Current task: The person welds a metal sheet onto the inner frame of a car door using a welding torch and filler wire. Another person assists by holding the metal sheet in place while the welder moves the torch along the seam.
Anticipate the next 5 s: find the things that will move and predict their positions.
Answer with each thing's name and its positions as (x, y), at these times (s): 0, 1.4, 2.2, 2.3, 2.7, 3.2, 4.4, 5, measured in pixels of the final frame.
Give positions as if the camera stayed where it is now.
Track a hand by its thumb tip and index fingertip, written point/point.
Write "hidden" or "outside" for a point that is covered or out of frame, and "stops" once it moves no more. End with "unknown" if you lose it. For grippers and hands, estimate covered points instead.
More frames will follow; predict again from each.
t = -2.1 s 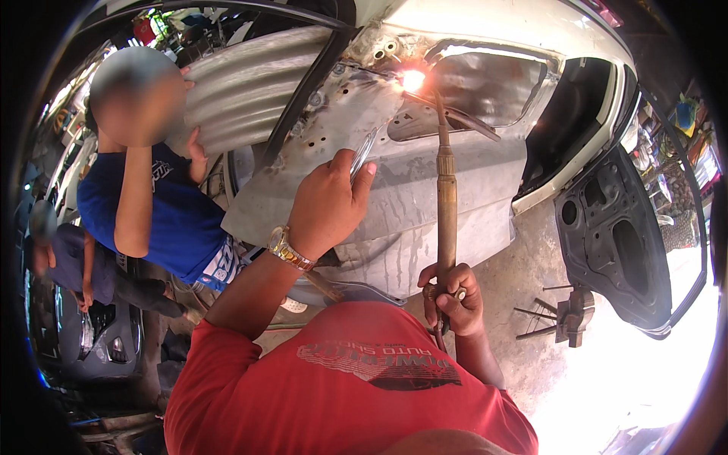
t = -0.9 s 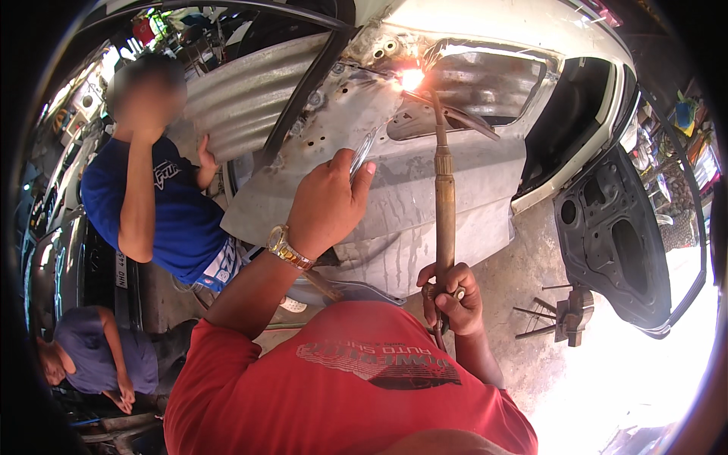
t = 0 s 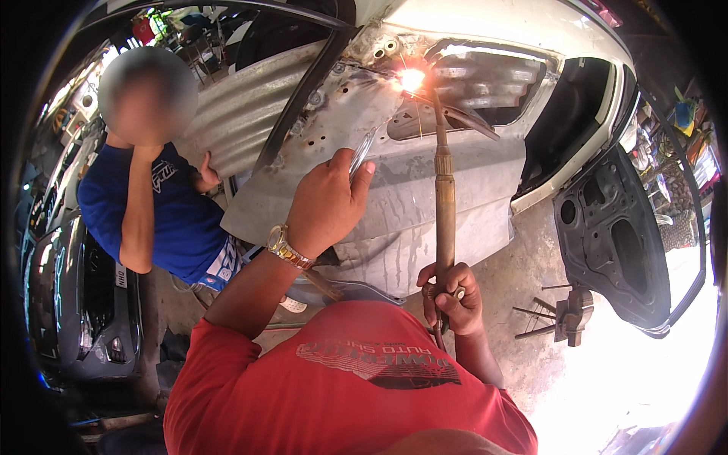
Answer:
brass gas welding torch: (445, 199) (446, 198) (446, 199) (446, 199) (446, 199) (446, 200) (494, 270) (485, 280)
looped bundle of filler wire: (361, 151) (360, 152) (360, 151) (360, 151) (360, 151) (360, 152) (331, 236) (405, 228)
right hand: (440, 296)/(449, 288) (440, 294)/(449, 288) (440, 294)/(450, 289) (440, 295)/(450, 288) (440, 296)/(449, 288) (440, 295)/(450, 288) (484, 370)/(496, 362) (476, 352)/(485, 344)

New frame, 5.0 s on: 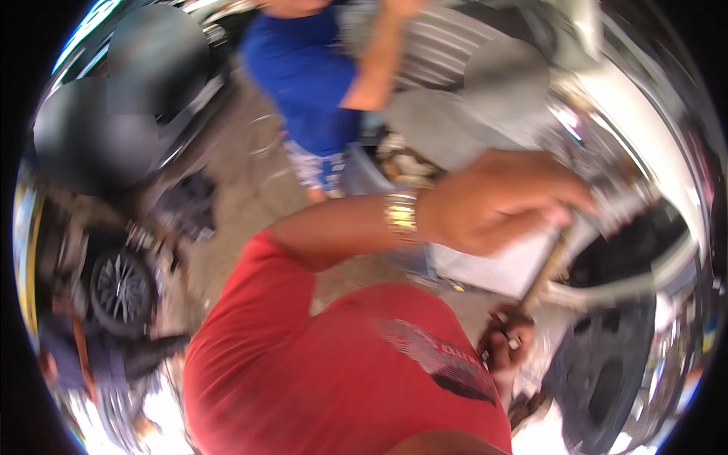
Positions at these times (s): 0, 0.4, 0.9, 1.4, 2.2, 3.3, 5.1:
brass gas welding torch: (544, 276) (577, 257) (579, 233) (575, 222) stops
looped bundle of filler wire: (540, 182) (559, 204) (508, 163) (530, 156) (536, 156) (534, 154) hidden
left hand: (561, 215)/(587, 209) (552, 212)/(559, 203) (514, 140)/(514, 150) (539, 128)/(537, 132) (547, 129)/(545, 133) (544, 126)/(543, 130) unknown
right hand: (496, 335)/(508, 331) (530, 333)/(543, 330) (547, 302)/(555, 300) (546, 292)/(552, 289) (551, 288)/(556, 284) stops

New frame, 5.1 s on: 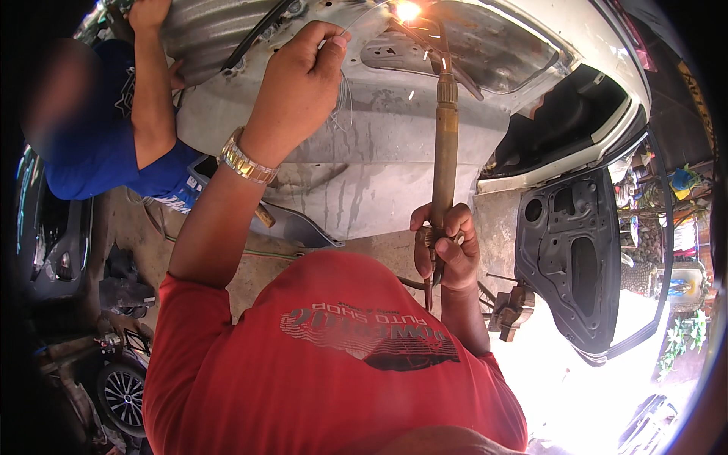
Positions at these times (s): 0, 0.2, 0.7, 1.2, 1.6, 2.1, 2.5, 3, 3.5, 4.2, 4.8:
brass gas welding torch: (446, 141) (446, 141) (447, 142) (447, 142) (447, 143) (449, 141) (448, 141) (463, 147) (460, 146) (457, 132) (457, 131)
looped bundle of filler wire: hidden (343, 90) (346, 91) (345, 91) (346, 92) (348, 90) (348, 89) (351, 59) (330, 123) (363, 130) (365, 131)
right hand: (442, 241)/(449, 230) (441, 241)/(448, 230) (442, 242)/(449, 230) (441, 242)/(449, 229) (442, 241)/(450, 230) (443, 240)/(450, 229) (443, 239)/(451, 228) (454, 252)/(460, 240) (465, 254)/(467, 242) (469, 239)/(469, 228) (468, 238)/(467, 229)

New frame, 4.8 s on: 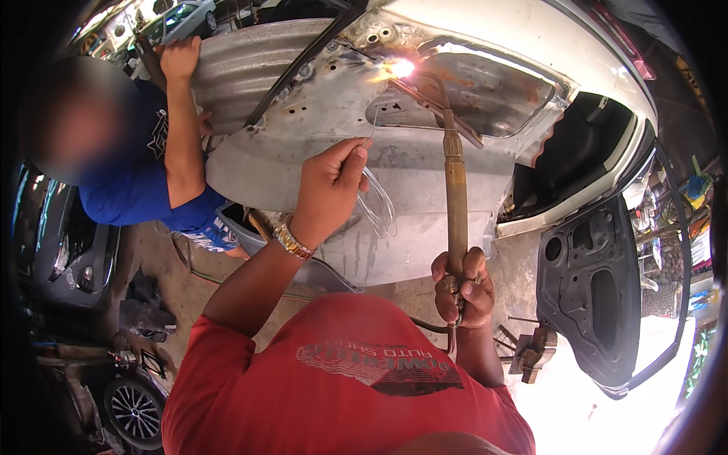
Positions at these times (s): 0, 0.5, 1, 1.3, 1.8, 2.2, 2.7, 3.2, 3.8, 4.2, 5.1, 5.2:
right hand: (469, 284)/(470, 274) (469, 282)/(470, 273) (468, 281)/(469, 271) (468, 281)/(469, 272) (469, 284)/(471, 273) (468, 281)/(469, 271) (463, 282)/(467, 272) (461, 283)/(466, 272) (456, 283)/(463, 274) (454, 284)/(460, 275) (448, 284)/(456, 276) (446, 284)/(455, 276)

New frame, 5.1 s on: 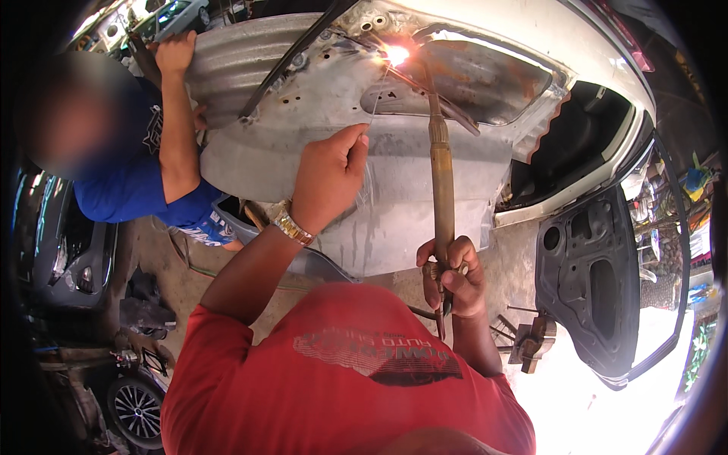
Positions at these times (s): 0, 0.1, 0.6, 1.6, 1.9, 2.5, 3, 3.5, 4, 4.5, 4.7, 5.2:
brass gas welding torch: (442, 171) (441, 171) (444, 179) (399, 172) (389, 160) (390, 155) stops
looped bundle of filler wire: (366, 173) (364, 173) (268, 163) (262, 126) (259, 128) (259, 131) (261, 131) stops
left hand: (366, 140)/(365, 128) (362, 140)/(362, 130) (295, 139)/(292, 131) (274, 91)/(272, 87) (267, 91)/(266, 86) (271, 93)/(270, 90) (273, 93)/(271, 89) stops
right hand: (446, 272)/(454, 264) (445, 272)/(453, 264) (449, 291)/(456, 278) (382, 285)/(395, 274) (375, 275)/(392, 263) (378, 273)/(393, 260) (376, 269)/(391, 258) stops

